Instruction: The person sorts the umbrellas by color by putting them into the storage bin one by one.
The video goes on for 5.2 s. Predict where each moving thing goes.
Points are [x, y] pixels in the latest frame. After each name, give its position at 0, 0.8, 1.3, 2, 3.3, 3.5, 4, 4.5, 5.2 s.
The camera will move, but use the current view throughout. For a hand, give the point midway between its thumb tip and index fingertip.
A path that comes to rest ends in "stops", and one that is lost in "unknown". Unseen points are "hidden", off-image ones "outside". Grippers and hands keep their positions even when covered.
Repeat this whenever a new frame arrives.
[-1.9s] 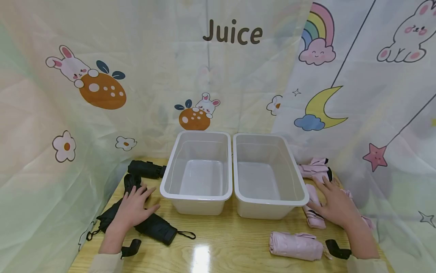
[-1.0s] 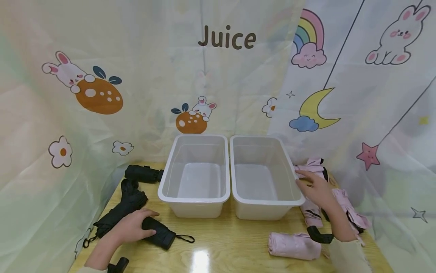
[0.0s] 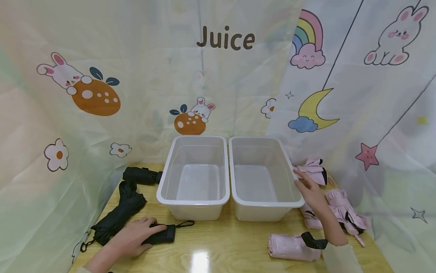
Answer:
compact black folded umbrella: [150, 235] [155, 234] [164, 223] [177, 175] [191, 163] [192, 166] [192, 168] [193, 172] [193, 175]
left hand: [161, 239] [162, 238] [173, 229] [184, 177] [195, 161] [196, 163] [195, 169] [195, 173] [197, 167]

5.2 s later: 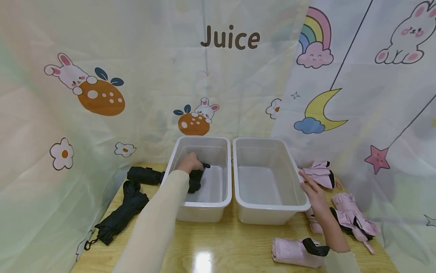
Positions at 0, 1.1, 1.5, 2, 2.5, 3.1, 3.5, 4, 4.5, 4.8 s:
loosely folded black umbrella: [123, 216] [123, 216] [123, 216] [123, 213] [125, 212] [123, 207] [120, 186] [140, 162] [170, 151] [185, 152]
left hand: [201, 167] [162, 148] [140, 175] [130, 208] [134, 209] [130, 203] [128, 184] [150, 160] [177, 151] [193, 151]

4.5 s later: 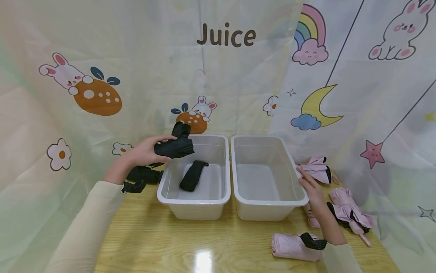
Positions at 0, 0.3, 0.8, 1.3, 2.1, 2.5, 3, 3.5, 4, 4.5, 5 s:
loosely folded black umbrella: [168, 149] [184, 150] [199, 152] [202, 157] [205, 164] [204, 169] stops
left hand: [175, 150] [191, 149] [206, 151] [210, 155] [210, 164] [208, 163] [204, 153] [175, 143] [147, 159] [145, 177] [144, 177]

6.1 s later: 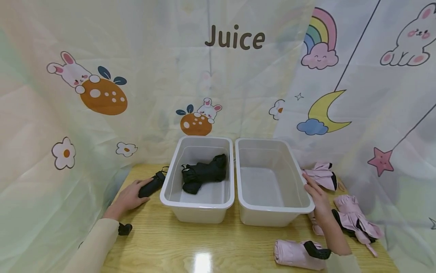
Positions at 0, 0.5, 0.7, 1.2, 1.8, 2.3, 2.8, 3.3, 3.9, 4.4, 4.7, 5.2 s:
compact black folded umbrella: [149, 188] [144, 185] [139, 181] [143, 162] [174, 148] [194, 149] [204, 151] [207, 156] [205, 158] stops
left hand: [151, 189] [146, 185] [144, 180] [147, 162] [178, 150] [198, 151] [208, 153] [210, 157] [209, 156] [202, 146] [189, 146] [175, 168]

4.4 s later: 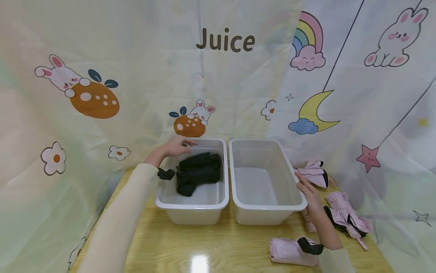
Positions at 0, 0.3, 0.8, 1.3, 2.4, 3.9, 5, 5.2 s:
pink folded umbrella: [309, 221] [309, 221] [309, 221] [309, 221] [309, 221] [313, 211] [325, 188] [330, 173]
left hand: [196, 148] [183, 147] [169, 170] [169, 174] [169, 172] [169, 169] stops
right hand: [300, 178] [300, 178] [300, 177] [301, 179] [303, 178] [305, 204] [318, 177] [323, 162]

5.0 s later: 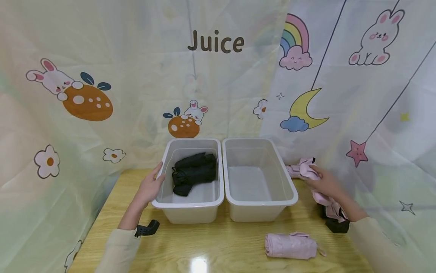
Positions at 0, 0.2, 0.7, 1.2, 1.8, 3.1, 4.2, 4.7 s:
pink folded umbrella: [315, 183] [318, 168] [295, 147] [269, 147] [253, 153] [245, 161] [247, 174] [247, 174]
right hand: [309, 172] [313, 158] [287, 137] [259, 142] [250, 149] [242, 163] [243, 164] [250, 154]

